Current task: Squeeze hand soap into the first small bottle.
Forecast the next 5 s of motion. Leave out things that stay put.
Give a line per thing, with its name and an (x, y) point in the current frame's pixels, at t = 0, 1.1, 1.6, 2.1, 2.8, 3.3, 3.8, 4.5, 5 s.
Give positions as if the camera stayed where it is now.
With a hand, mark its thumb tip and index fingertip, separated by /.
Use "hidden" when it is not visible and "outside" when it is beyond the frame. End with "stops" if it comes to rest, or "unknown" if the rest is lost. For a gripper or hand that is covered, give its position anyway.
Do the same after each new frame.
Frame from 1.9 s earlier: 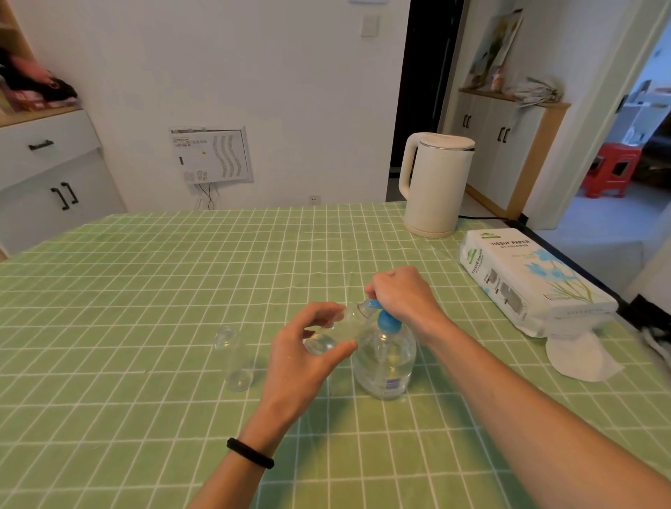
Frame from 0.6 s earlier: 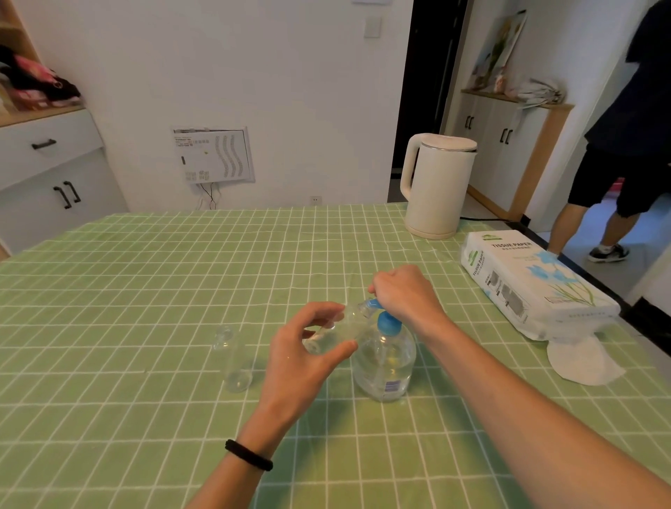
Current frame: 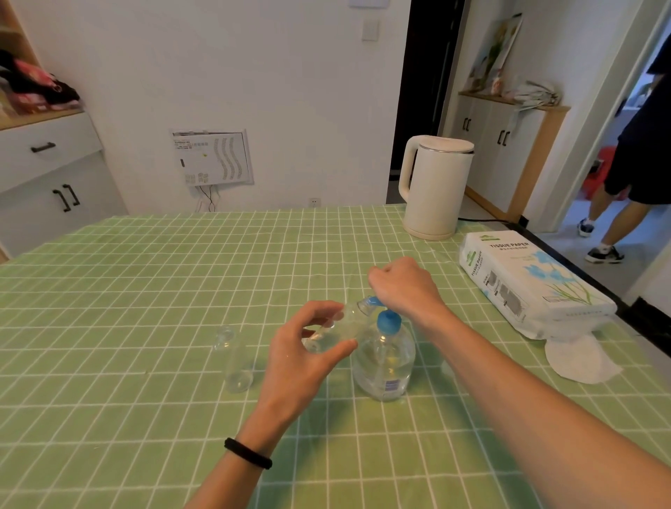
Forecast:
right hand: (376, 277)/(383, 288) (379, 281)/(373, 292) (378, 286)/(372, 296) (381, 283)/(373, 293) (378, 284)/(385, 286) (378, 287)/(372, 300) (378, 286)/(381, 291) (379, 285)/(385, 289) (378, 287)/(373, 300)

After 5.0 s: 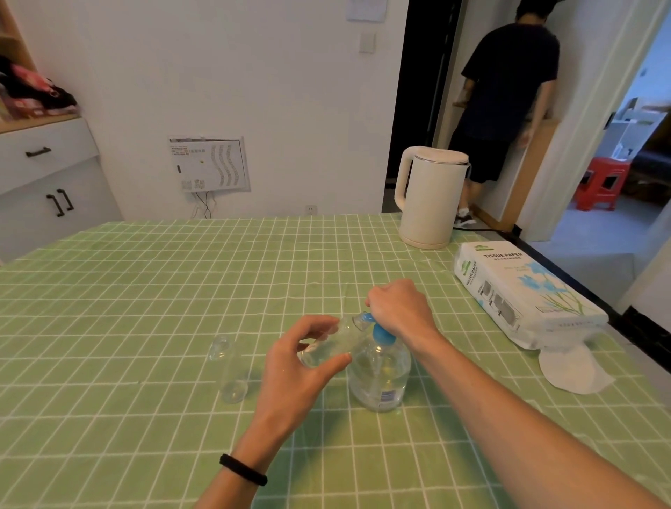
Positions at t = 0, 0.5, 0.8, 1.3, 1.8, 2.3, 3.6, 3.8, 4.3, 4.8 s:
right hand: (375, 297)/(369, 310) (373, 280)/(375, 289) (374, 293)/(377, 308) (373, 271)/(368, 300) (371, 275)/(356, 303) (371, 292)/(368, 309) (365, 268)/(354, 299) (370, 266)/(353, 304) (371, 275)/(356, 308) (371, 281)/(358, 303)

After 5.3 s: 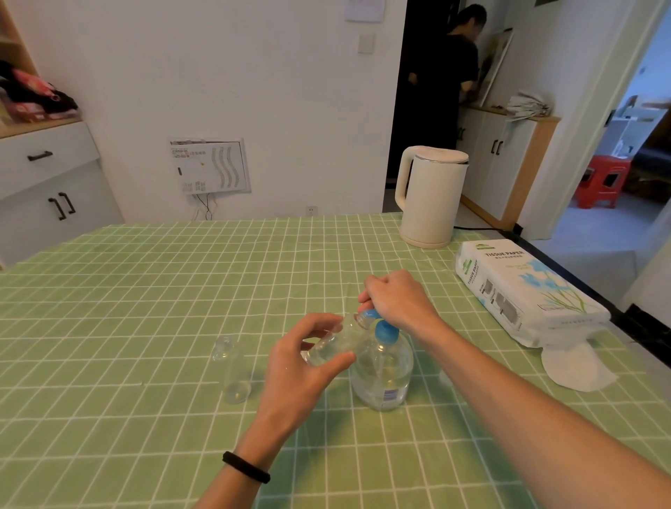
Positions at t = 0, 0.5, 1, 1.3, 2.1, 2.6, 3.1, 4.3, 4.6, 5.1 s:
right hand: (370, 284)/(359, 305) (371, 294)/(361, 311) (363, 269)/(352, 296) (364, 285)/(351, 308) (371, 279)/(364, 304) (370, 288)/(360, 309) (370, 290)/(354, 310) (371, 276)/(352, 306) (369, 270)/(354, 301) (370, 291)/(354, 311)

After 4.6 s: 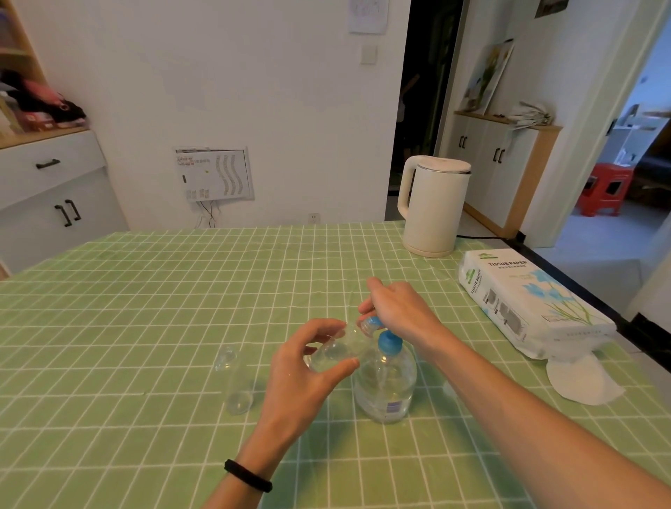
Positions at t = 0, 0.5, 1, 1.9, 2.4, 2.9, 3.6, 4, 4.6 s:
right hand: (372, 280)/(357, 312) (373, 301)/(357, 322) (374, 292)/(363, 314) (379, 294)/(369, 313) (379, 291)/(370, 309) (378, 303)/(365, 319) (379, 296)/(368, 313) (378, 302)/(368, 317) (379, 304)/(360, 317)

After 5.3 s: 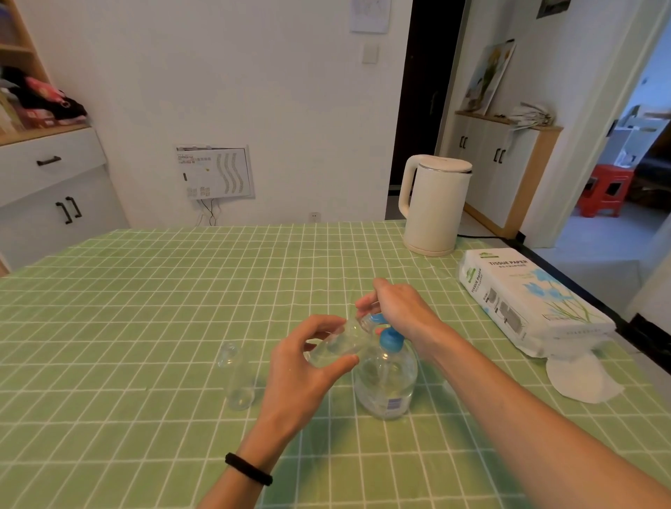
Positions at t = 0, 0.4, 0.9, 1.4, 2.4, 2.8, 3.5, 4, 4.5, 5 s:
right hand: (377, 284)/(355, 306) (377, 291)/(355, 314) (378, 287)/(359, 308) (379, 291)/(362, 310) (381, 287)/(364, 303) (380, 301)/(359, 314) (382, 296)/(363, 309) (381, 297)/(363, 312) (383, 304)/(364, 317) (381, 287)/(366, 306)

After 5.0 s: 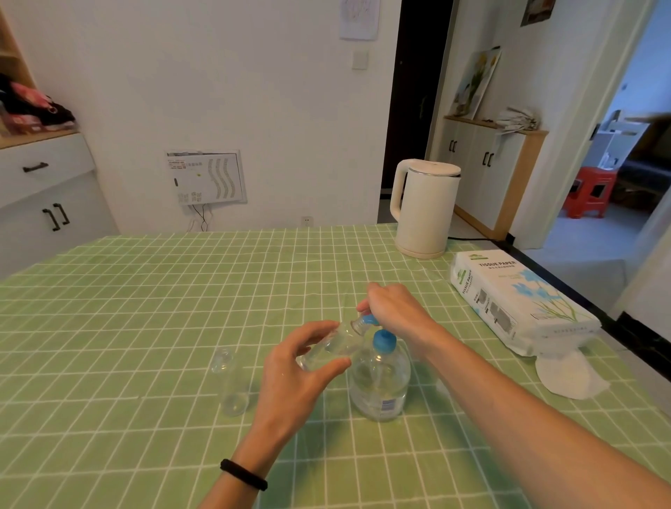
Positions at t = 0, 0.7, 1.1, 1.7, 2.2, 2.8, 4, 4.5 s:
right hand: (374, 290)/(359, 309) (372, 303)/(354, 317) (374, 290)/(352, 312) (373, 289)/(354, 313) (372, 298)/(353, 318) (373, 288)/(358, 312) (372, 306)/(355, 319) (374, 293)/(359, 311)

